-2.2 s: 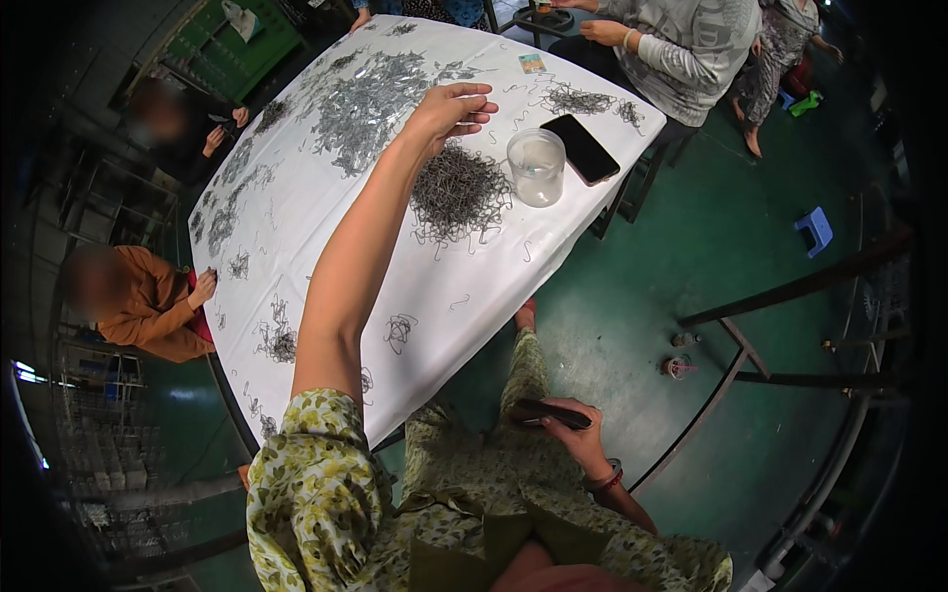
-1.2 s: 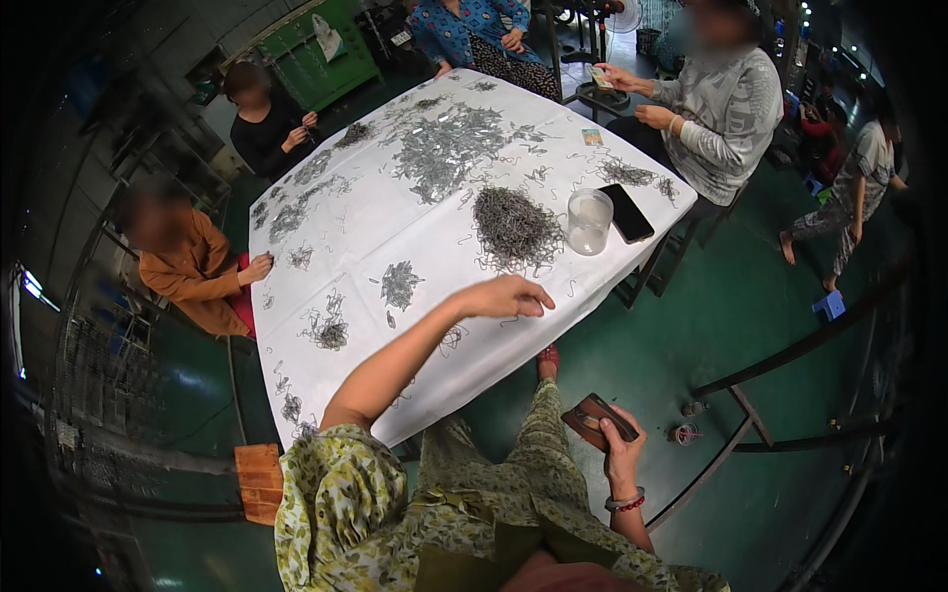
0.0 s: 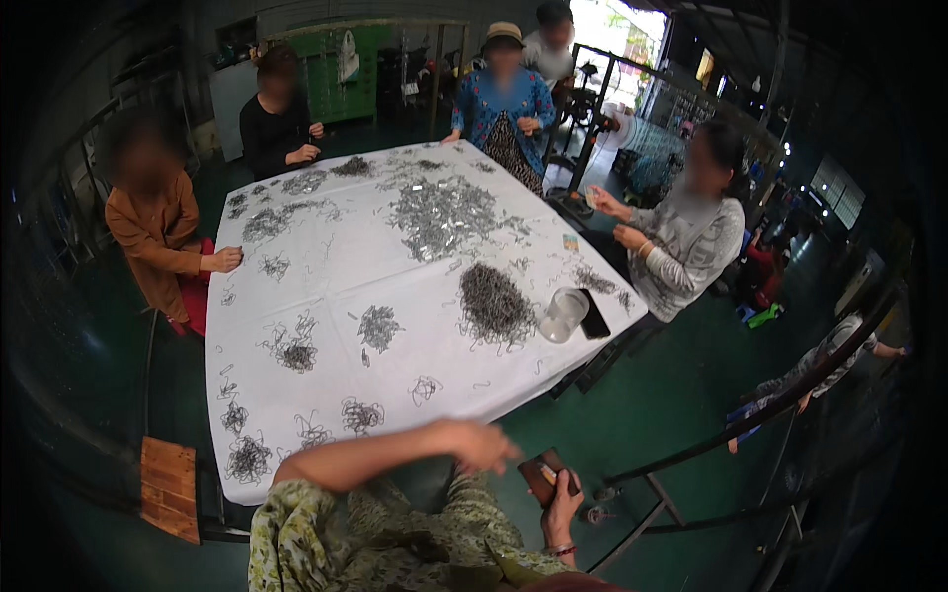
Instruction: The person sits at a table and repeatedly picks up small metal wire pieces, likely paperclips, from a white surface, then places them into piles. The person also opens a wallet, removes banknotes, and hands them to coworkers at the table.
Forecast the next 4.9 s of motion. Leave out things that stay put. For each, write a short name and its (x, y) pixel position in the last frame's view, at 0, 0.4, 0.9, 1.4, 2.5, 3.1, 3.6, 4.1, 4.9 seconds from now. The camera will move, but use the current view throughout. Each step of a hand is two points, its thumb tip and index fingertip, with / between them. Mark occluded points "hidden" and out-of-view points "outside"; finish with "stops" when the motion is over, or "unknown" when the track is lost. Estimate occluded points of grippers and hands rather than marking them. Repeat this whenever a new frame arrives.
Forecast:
brown leather wallet: (547, 478) (572, 451) (591, 430) (590, 425) (617, 425) (602, 453) (596, 442) stops
left hand: (496, 465)/(505, 450) (585, 256)/(586, 232) (595, 234)/(592, 211) (565, 237)/(560, 237) (621, 336)/(643, 338) (520, 409)/(517, 383) (515, 404)/(512, 393) stops
right hand: (562, 468)/(556, 461) (589, 444)/(580, 441) (610, 425)/(600, 424) (610, 419)/(598, 419) (635, 418)/(626, 419) (619, 449)/(609, 443) (612, 439)/(603, 434) stops

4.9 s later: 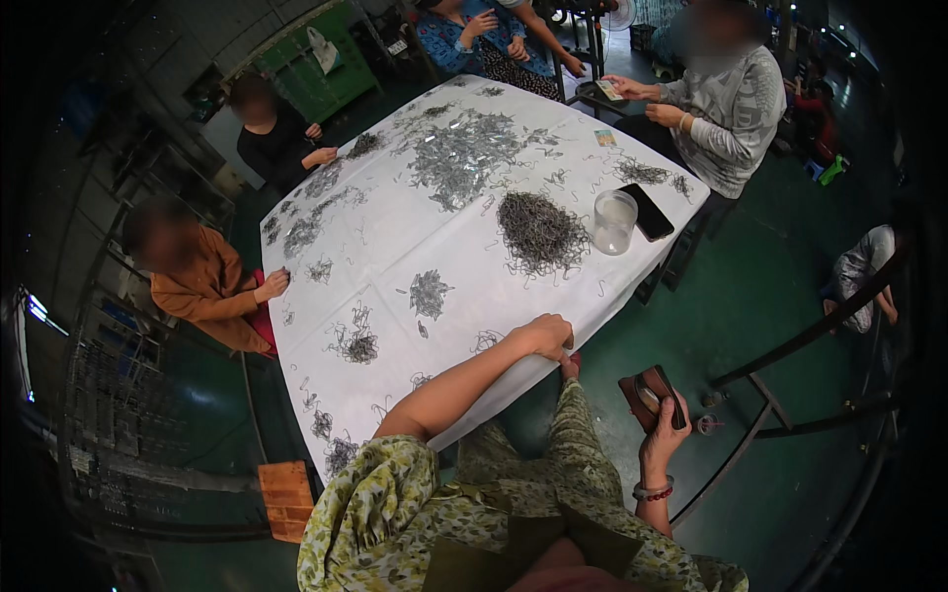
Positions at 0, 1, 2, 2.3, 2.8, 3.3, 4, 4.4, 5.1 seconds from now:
brown leather wallet: (650, 398) (650, 402) (647, 400) (653, 397) (645, 420) (665, 387) (709, 355) (700, 360) (701, 371)
left hand: (564, 365)/(566, 344) (562, 364)/(566, 344) (561, 365)/(565, 345) (563, 358)/(567, 338) (555, 378)/(561, 358) (572, 350)/(577, 339) (629, 123)/(625, 94) (635, 128)/(627, 100) (627, 135)/(621, 107)
right hand: (668, 398)/(663, 386) (684, 401)/(665, 390) (676, 398)/(660, 390) (683, 395)/(666, 386) (678, 418)/(661, 408) (694, 387)/(676, 380) (734, 352)/(717, 350) (729, 356)/(714, 357) (724, 370)/(711, 369)

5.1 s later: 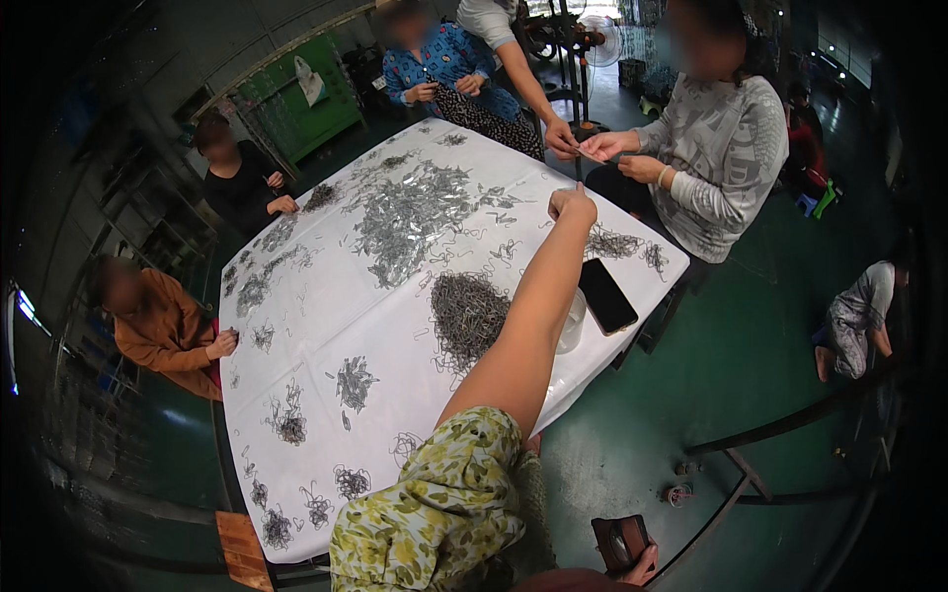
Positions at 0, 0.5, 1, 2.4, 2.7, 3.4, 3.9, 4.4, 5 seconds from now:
brown leather wallet: (622, 542) (615, 540) (606, 558) outside outside outside outside outside (569, 591)
left hand: (579, 224)/(577, 183) (562, 205)/(558, 169) (542, 203)/(541, 184) (442, 527)/(451, 506) (435, 533)/(452, 505) (433, 512)/(448, 492) (445, 262)/(456, 259) (470, 236)/(477, 242) (472, 226)/(474, 235)
right hand: (649, 548)/(639, 536) (651, 544)/(636, 532) (644, 563)/(630, 551) outside outside outside outside outside/(587, 591) outside/(588, 581)

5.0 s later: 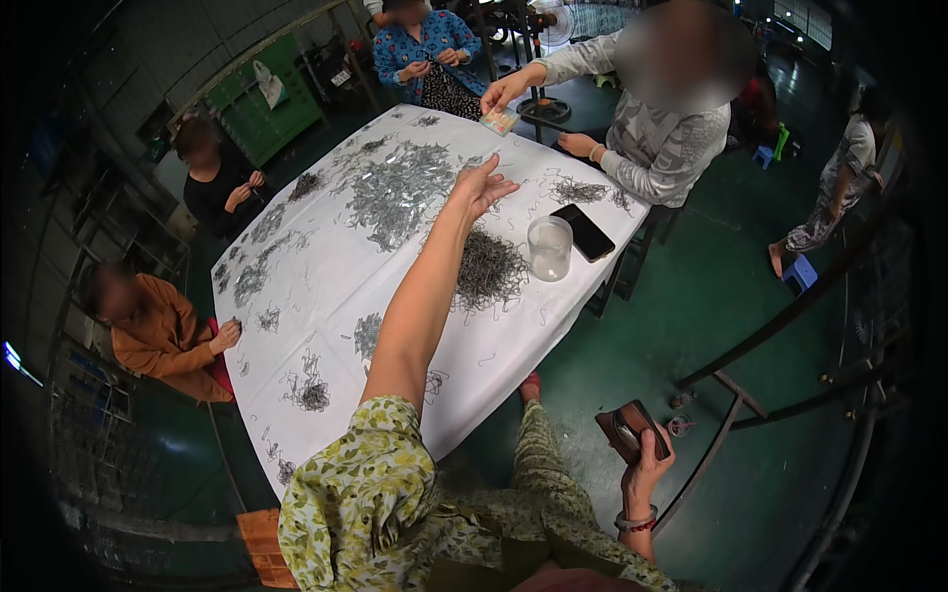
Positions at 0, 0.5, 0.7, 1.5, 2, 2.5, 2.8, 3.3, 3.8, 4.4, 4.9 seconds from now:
brown leather wallet: (630, 431) (644, 409) (632, 422) (548, 465) (556, 444) (559, 453) (556, 454) (497, 414) (511, 424) stops
teal and yellow ID card: (499, 120) (518, 146) (525, 209) (422, 388) (423, 356) (418, 359) (404, 361) (445, 397) (474, 424) (452, 407) (461, 431)
teal and yellow ID card: hidden hidden hidden hidden hidden hidden hidden (455, 342) (479, 384) (479, 376) (478, 385)
left hand: (495, 153)/(490, 166) (508, 151)/(510, 152) (514, 211)/(519, 208) (425, 355)/(448, 348) (422, 331)/(445, 325) (424, 341)/(437, 329) (422, 346)/(426, 327) (446, 372)/(438, 345) (455, 393)/(472, 384) (459, 392)/(461, 381) (470, 408)/(470, 393)
right hand: (647, 428)/(641, 420) (660, 407)/(654, 399) (648, 418)/(644, 408) (566, 463)/(569, 443) (572, 440)/(572, 425) (575, 450)/(575, 435) (571, 451)/(571, 435) (498, 406)/(494, 388) (509, 403)/(504, 404) (509, 392)/(497, 402) (544, 376)/(501, 400)

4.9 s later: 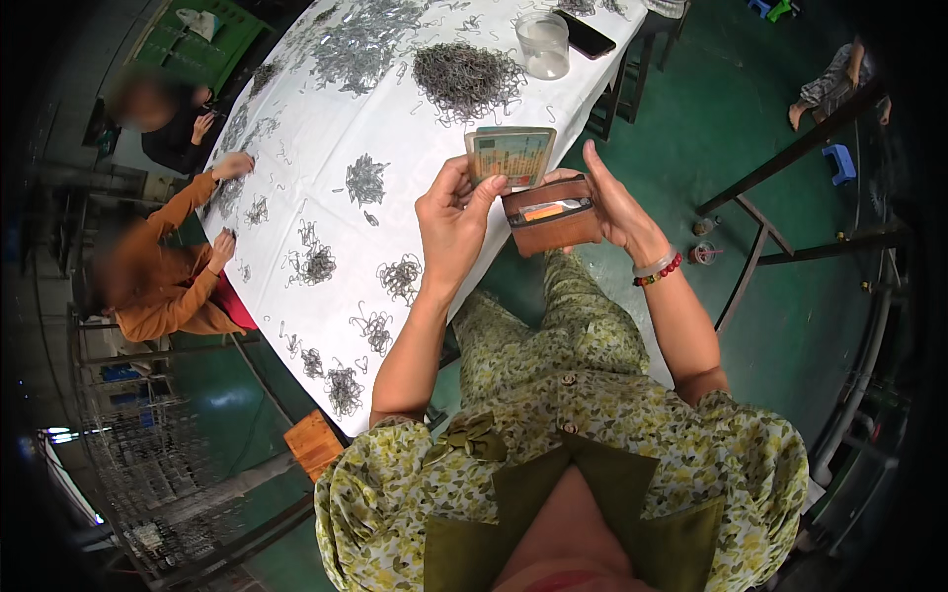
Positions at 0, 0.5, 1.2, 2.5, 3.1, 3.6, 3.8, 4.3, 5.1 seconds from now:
brown leather wallet: (552, 216) (553, 214) (546, 208) (523, 208) (521, 301) (535, 336) (534, 340) (521, 290) (476, 206)
teal and yellow ID card: (510, 158) (530, 177) (508, 191) (509, 209) (501, 296) (521, 345) (524, 349) (504, 293) (456, 212)
teal and yellow ID card: (510, 149) (533, 171) (514, 183) hidden hidden hidden hidden hidden hidden
left hand: (505, 184)/(501, 166) (511, 196)/(503, 173) (501, 224)/(488, 182) (491, 214)/(496, 187) (500, 302)/(500, 294) (511, 333)/(512, 319) (517, 331)/(516, 319) (501, 279)/(495, 265) (447, 227)/(443, 210)
right hand: (590, 141)/(539, 187) (581, 133)/(536, 176) (589, 185)/(534, 185) (564, 182)/(507, 180) (562, 267)/(502, 273) (559, 293)/(513, 301) (551, 284)/(513, 291) (569, 230)/(508, 234) (517, 171)/(466, 184)

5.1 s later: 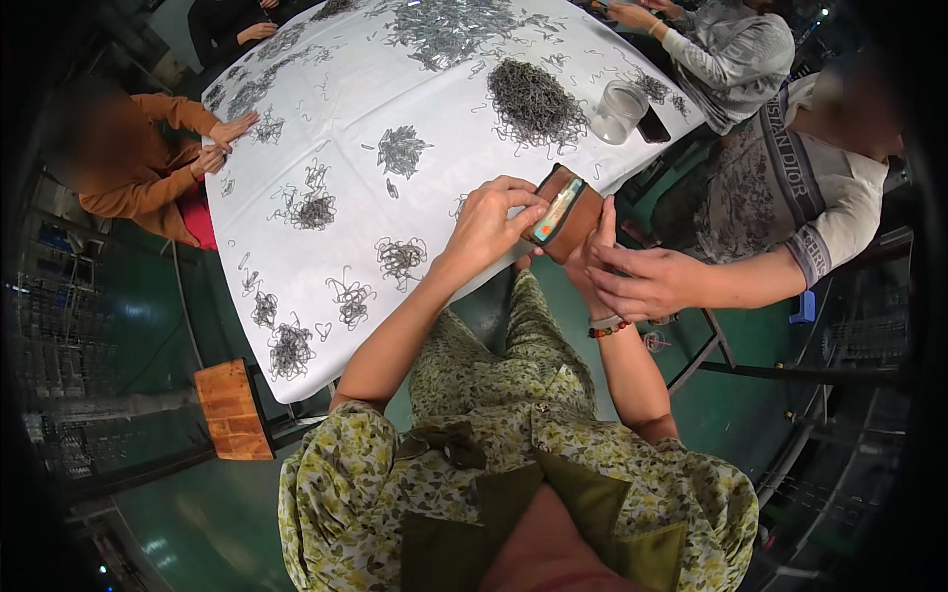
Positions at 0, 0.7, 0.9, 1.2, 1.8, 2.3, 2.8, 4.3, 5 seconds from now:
brown leather wallet: (563, 213) (591, 214) (604, 214) (624, 212) (612, 221) (642, 248) (631, 235) (660, 285) (653, 281)
teal and yellow ID card: (557, 210) (553, 202) (552, 196) (559, 189) (633, 124) (670, 103) stops
teal and yellow ID card: hidden hidden hidden hidden (613, 222) (639, 245) (629, 228) hidden hidden
left hand: (540, 219)/(539, 203) (576, 202)/(564, 193) (580, 194)/(569, 184) (591, 173)/(582, 165) (677, 109)/(663, 101) (657, 211)/(659, 195) (623, 247)/(628, 237) (659, 268)/(660, 253) (640, 271)/(645, 247)
right hand: (614, 201)/(562, 190) (623, 199)/(576, 185) (632, 202)/(585, 188) (628, 200)/(579, 186) (652, 192)/(630, 181) (653, 251)/(637, 229) (661, 236)/(629, 211) (659, 281)/(650, 265) (632, 277)/(628, 273)

